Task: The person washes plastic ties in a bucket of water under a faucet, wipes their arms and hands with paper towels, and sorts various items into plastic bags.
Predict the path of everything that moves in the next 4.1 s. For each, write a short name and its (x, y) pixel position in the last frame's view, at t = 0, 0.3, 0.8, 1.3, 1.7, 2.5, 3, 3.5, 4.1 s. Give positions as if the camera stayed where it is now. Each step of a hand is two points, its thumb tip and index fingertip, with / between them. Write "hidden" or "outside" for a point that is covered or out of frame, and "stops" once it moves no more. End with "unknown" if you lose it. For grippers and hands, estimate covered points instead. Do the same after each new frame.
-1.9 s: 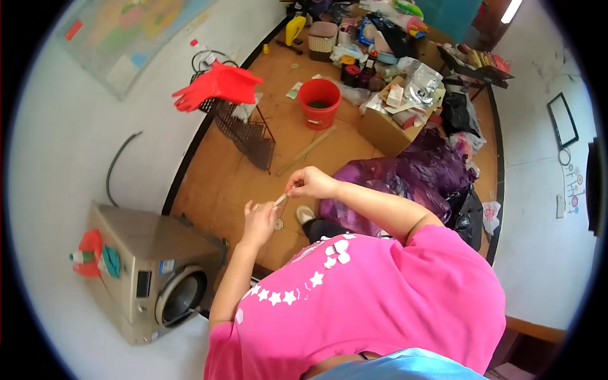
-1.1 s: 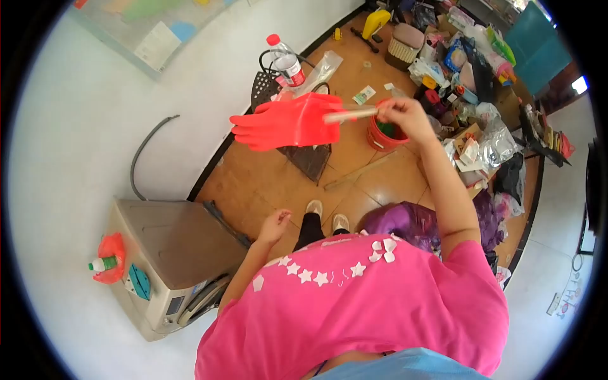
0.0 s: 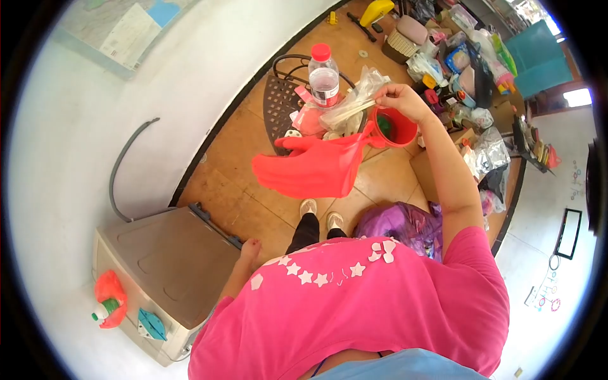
left hand: (260, 241)/(259, 243) (259, 244)/(256, 245) (260, 248)/(260, 248) (260, 246)/(259, 247) (259, 243)/(258, 243) (257, 241)/(257, 242) (268, 231)/(268, 233) (328, 199)/(325, 201) (392, 152)/(387, 148)
right hand: (380, 102)/(376, 100) (379, 104)/(377, 100) (380, 104)/(378, 100) (376, 106)/(373, 101) (378, 108)/(371, 103) (380, 113)/(371, 101) (431, 162)/(431, 150) (455, 214)/(461, 207) (479, 186)/(482, 187)

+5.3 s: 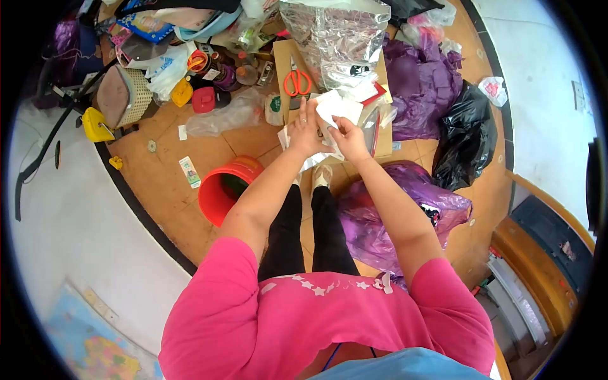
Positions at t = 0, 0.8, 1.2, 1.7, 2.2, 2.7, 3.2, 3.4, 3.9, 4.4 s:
white paper towels: (334, 106) (356, 115) (387, 80) (365, 130) (346, 164) (333, 306) (383, 332) (409, 332) (411, 346) (400, 349)
left hand: (330, 150)/(310, 100) (337, 150)/(318, 102) (339, 148)/(322, 101) (337, 149)/(323, 101) (355, 184)/(355, 136) (351, 248)/(371, 209) (375, 296)/(395, 280) (386, 317)/(399, 307) (392, 367)/(395, 363) (386, 371)/(390, 366)
right hand: (331, 129)/(332, 121) (372, 111)/(379, 107) (370, 111)/(388, 101) (366, 135)/(372, 130) (340, 208)/(345, 187) (320, 311)/(313, 299) (389, 335)/(384, 323) (415, 335)/(411, 327) (410, 345)/(416, 337) (404, 347)/(406, 338)

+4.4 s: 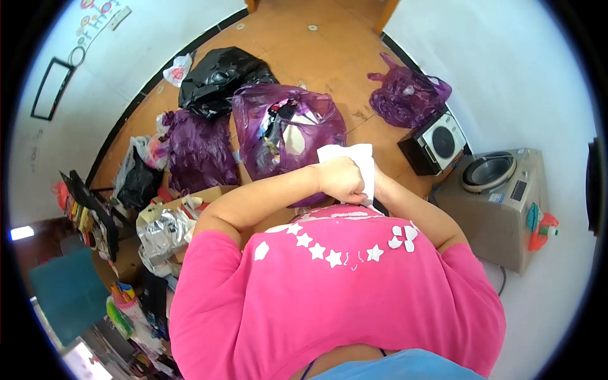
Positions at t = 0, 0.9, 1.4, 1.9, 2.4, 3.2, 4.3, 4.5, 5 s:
white paper towels: (353, 161) (400, 39) (386, 21) outside outside outside outside outside outside
left hand: (362, 198)/(350, 193) (404, 12)/(404, 18) (408, 7)/(402, 1) outside outside outside outside outside outside
right hand: (339, 163)/(333, 158) (407, 33)/(397, 28) (393, 19)/(382, 16) outside outside outside outside outside outside

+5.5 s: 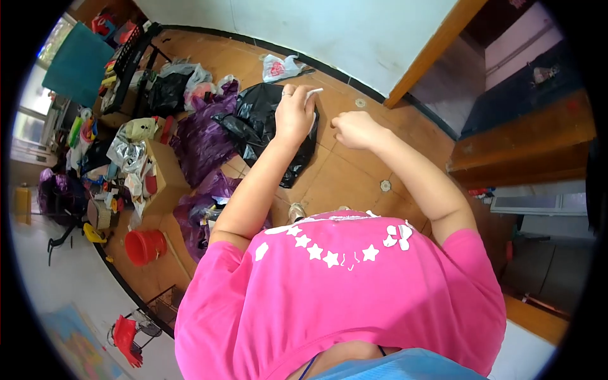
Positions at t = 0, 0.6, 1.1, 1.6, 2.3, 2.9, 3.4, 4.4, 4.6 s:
white paper towels: (310, 95) (344, 112) (413, 148) (390, 131) (310, 109) (254, 102) (288, 123) (311, 160) (315, 166)
left hand: (315, 97)/(311, 87) (357, 104)/(370, 110) (399, 135)/(422, 146) (378, 131)/(386, 128) (274, 105)/(286, 107) (208, 105)/(211, 96) (250, 106)/(257, 99) (260, 160)/(265, 161) (261, 154)/(263, 157)
right hand: (338, 132)/(336, 127) (335, 121)/(339, 117) (335, 114)/(337, 114) (315, 86)/(309, 88) (294, 74)/(294, 72) (240, 109)/(231, 95) (261, 104)/(247, 98) (280, 145)/(278, 144) (283, 150)/(282, 149)

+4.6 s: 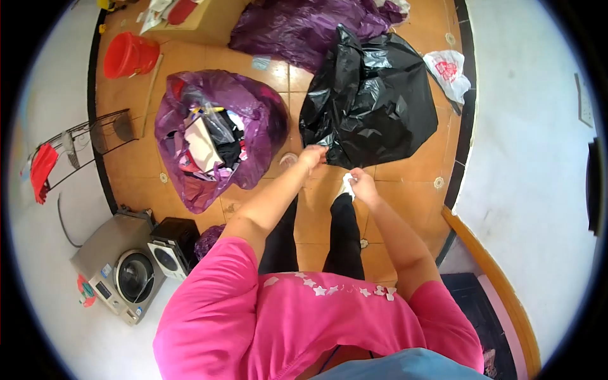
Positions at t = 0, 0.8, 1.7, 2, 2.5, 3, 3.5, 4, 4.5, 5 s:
white paper towels: (349, 182) (338, 150) (336, 128) (335, 121) stops
large black garbage bag: (369, 100) (374, 102) (365, 108) (372, 116) (370, 117) (366, 118) (367, 108) stops
white board with gray border: (202, 145) (202, 145) (202, 145) (202, 145) (202, 145) (196, 143) (194, 143) (201, 159) (212, 163) (292, 165)
left hand: (328, 147)/(325, 150) (412, 150)/(401, 137) (353, 157)/(361, 139) (356, 141)/(365, 120) (225, 141)/(222, 142) (214, 151)/(199, 153) (206, 152)/(198, 154) (180, 184)/(185, 177) (184, 207)/(189, 195) (207, 201)/(214, 196)
right hand: (349, 179)/(350, 174) (351, 142)/(354, 133) (380, 194)/(379, 196) (401, 200)/(399, 190) (377, 155)/(379, 147) (343, 168)/(342, 163) (210, 173)/(201, 164) (280, 170)/(283, 164) (234, 193)/(231, 187) (304, 195)/(302, 188)

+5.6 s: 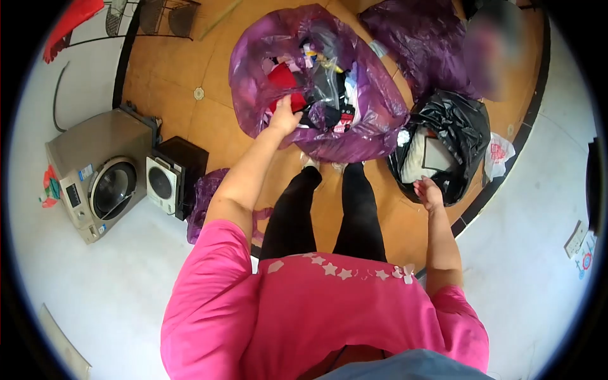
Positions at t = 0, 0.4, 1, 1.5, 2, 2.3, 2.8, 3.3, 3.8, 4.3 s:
large open purple bag of items: (316, 85) (316, 75) (262, 65) (275, 67) (312, 76) (322, 80) (320, 87) (309, 100) stops
red cloth pouch: (286, 90) (286, 90) (282, 93) (342, 103) (442, 169) (445, 163) (428, 146) stops
clear plastic bag with dark contents: (325, 84) (325, 84) (325, 84) (325, 84) (325, 84) (325, 84) (325, 84) (325, 84) (309, 88) (318, 93)
left hand: (299, 113)/(287, 93) (262, 72)/(247, 70) (194, 69)/(200, 70) (218, 75)/(227, 72) (236, 69)/(245, 65) (246, 72)/(253, 67) (306, 111)/(305, 112) (306, 151)/(303, 150) (269, 80)/(260, 76) (286, 89)/(278, 87)
right hand: (425, 177)/(420, 176) (411, 140)/(410, 139) (294, 97)/(301, 90) (348, 121)/(353, 114) (450, 179)/(452, 175) (444, 182)/(444, 182) (343, 125)/(340, 118) (334, 135)/(337, 136) (330, 92)/(332, 91) (333, 109)/(335, 108)

